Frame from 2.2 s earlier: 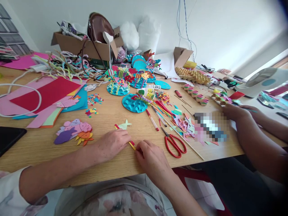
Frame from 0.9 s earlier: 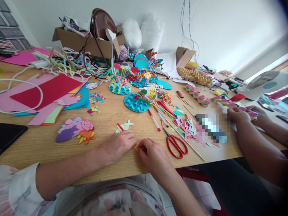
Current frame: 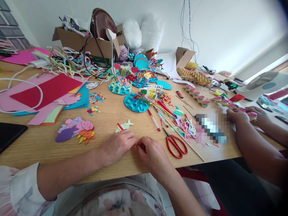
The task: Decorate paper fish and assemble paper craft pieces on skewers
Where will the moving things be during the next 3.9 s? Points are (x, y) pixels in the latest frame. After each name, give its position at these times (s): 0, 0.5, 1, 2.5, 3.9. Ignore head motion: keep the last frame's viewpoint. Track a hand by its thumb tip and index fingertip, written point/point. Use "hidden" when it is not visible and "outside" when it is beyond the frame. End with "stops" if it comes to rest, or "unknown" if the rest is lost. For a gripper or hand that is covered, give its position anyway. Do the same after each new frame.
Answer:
yellow paper strip: hidden hidden (125, 135) hidden (132, 130)
left hand: (134, 143)/(133, 147) (134, 141)/(133, 145) (116, 128)/(123, 132) (116, 136)/(123, 135) (131, 123)/(124, 129)
right hand: (140, 145)/(137, 148) (137, 145)/(136, 146) (139, 140)/(138, 143) (143, 138)/(143, 142) (140, 138)/(136, 141)

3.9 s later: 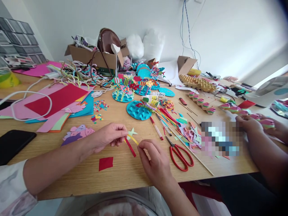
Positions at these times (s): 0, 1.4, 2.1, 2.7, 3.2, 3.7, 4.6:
left hand: (132, 132)/(125, 137) (126, 129)/(124, 131) (123, 129)/(123, 132) (122, 129)/(122, 132) (122, 129)/(122, 132) (122, 129)/(122, 132) (122, 129)/(124, 129)
right hand: (142, 148)/(138, 151) (136, 146)/(130, 148) (133, 145)/(129, 147) (133, 144)/(129, 145) (133, 144)/(129, 145) (133, 144)/(129, 146) (133, 144)/(129, 148)

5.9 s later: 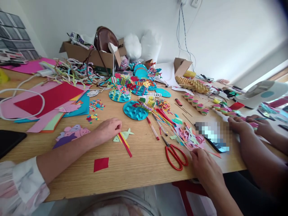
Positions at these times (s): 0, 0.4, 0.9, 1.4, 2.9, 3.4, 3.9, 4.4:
long wooden skewer: (183, 142) (202, 129) (192, 145) (152, 126) (135, 126) (140, 129) (141, 132) (148, 139)
right hand: (191, 151)/(191, 155) (204, 151)/(204, 145) (184, 141)/(182, 136) (145, 126)/(140, 130) (130, 127)/(126, 131) (132, 130)/(128, 134) (134, 132)/(130, 136) (138, 139)/(133, 142)

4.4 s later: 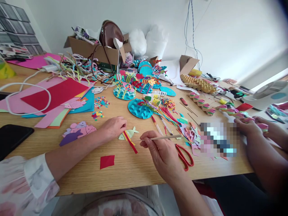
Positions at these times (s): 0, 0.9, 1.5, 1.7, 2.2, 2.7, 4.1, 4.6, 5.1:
long wooden skewer: (158, 139) (149, 131) (151, 136) (155, 142) (164, 149) (217, 169) (189, 144) (193, 146) (193, 146)
left hand: (124, 127)/(124, 130) (124, 127)/(123, 131) (124, 127)/(124, 131) (124, 127)/(124, 131) (124, 127)/(124, 131) (124, 126)/(123, 130) (127, 124)/(126, 128) (128, 127)/(132, 129) (127, 127)/(131, 129)
right hand: (146, 138)/(141, 142) (140, 130)/(135, 133) (141, 134)/(136, 138) (144, 139)/(139, 143) (148, 146)/(143, 150) (194, 156)/(185, 148) (193, 146)/(189, 147) (182, 121)/(179, 123) (169, 127)/(164, 126)

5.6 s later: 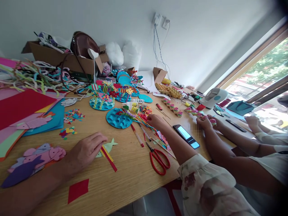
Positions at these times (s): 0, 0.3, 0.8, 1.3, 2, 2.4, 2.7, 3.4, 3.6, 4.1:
red paper strip: hidden hidden hidden hidden hidden hidden (139, 119) (140, 120) (140, 122) (143, 127)
left hand: (103, 142)/(108, 143) (103, 143)/(109, 144) (103, 142)/(109, 144) (103, 142)/(109, 145) (103, 143)/(109, 144) (105, 138)/(109, 139) (127, 125)/(128, 115) (131, 117)/(130, 119) (131, 120)/(131, 121) (138, 126)/(143, 126)
right hand: (148, 121)/(147, 122) (147, 121)/(146, 122) (148, 121)/(147, 121) (150, 120)/(147, 119) (150, 121)/(149, 121) (147, 123)/(149, 121) (145, 126)/(147, 123) (148, 124)/(150, 124) (150, 125)/(150, 126) (143, 117)/(144, 118)

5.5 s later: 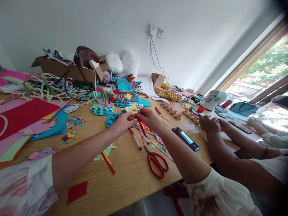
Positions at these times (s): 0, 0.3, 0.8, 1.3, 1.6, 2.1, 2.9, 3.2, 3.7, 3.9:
red paper strip: (141, 125) (132, 128) (119, 135) (116, 142) (114, 146) (114, 147) (110, 152) (108, 153) stops
left hand: (140, 122)/(137, 120) (132, 125)/(128, 126) (120, 137)/(119, 134) (114, 134)/(110, 139) (110, 134)/(106, 137) (114, 140)/(108, 143) (108, 143)/(105, 145) (105, 143)/(103, 146) (103, 145)/(102, 147) (103, 145)/(102, 147)
right hand: (135, 115)/(138, 117) (127, 120)/(129, 122) (121, 139)/(122, 144) (116, 145)/(120, 150) (118, 154)/(121, 160) (118, 154)/(118, 155) (115, 163)/(114, 165) (114, 163)/(110, 166) stops

